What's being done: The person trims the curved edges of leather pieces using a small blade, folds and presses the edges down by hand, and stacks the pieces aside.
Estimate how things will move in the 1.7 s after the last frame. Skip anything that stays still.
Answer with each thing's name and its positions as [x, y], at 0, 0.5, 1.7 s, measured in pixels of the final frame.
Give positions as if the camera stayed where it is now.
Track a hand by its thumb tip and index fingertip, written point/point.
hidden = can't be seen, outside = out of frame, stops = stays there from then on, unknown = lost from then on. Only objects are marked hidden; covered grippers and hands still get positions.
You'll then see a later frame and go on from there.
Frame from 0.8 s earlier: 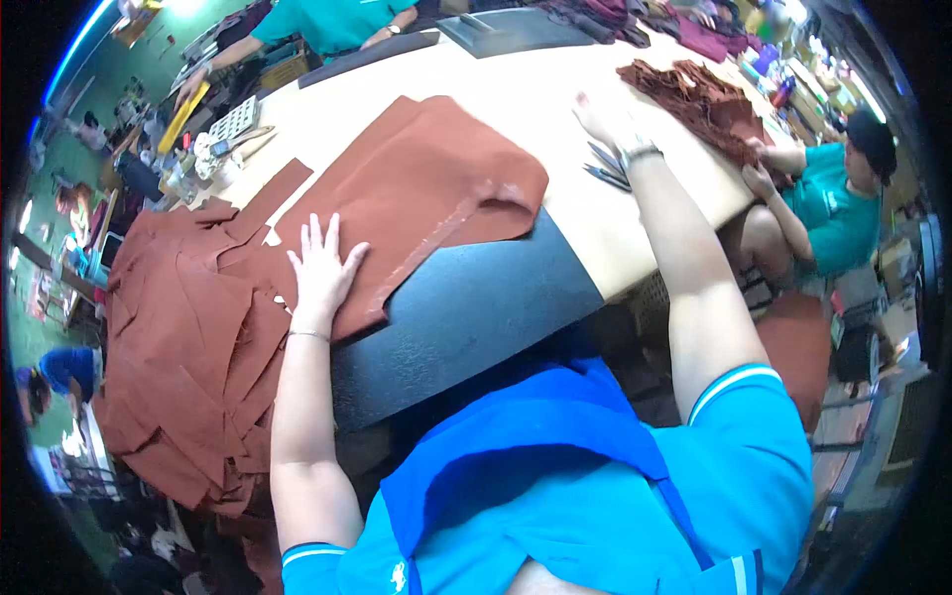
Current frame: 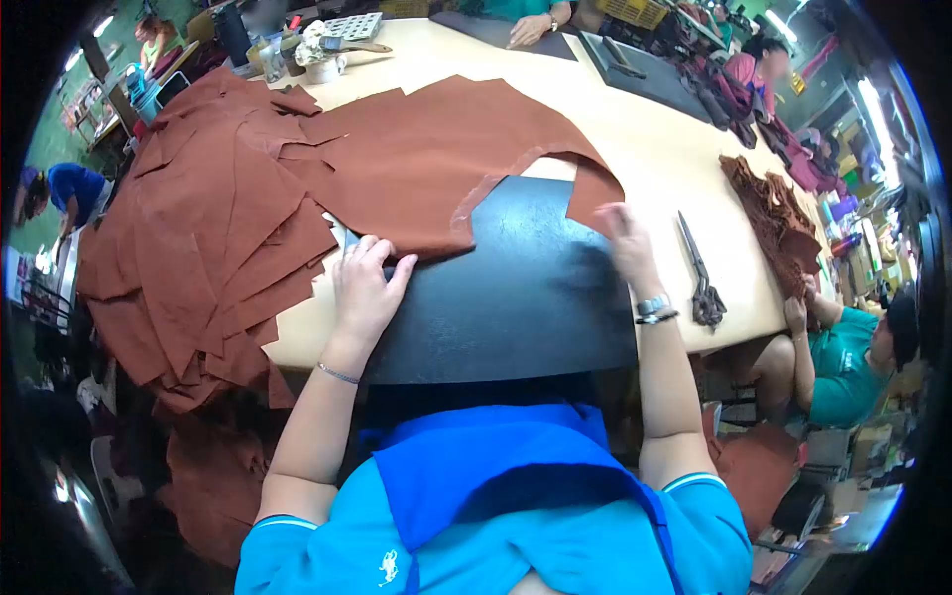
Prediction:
brown leather piece with curved edge: [428, 156] [459, 164] [473, 184]
small blade: hidden [530, 239] [506, 255]
left hand: [410, 259]/[394, 260] [434, 244]/[453, 231] [440, 260]/[432, 235]
right hand: [613, 213]/[603, 211] [489, 257]/[512, 244] [499, 238]/[486, 265]

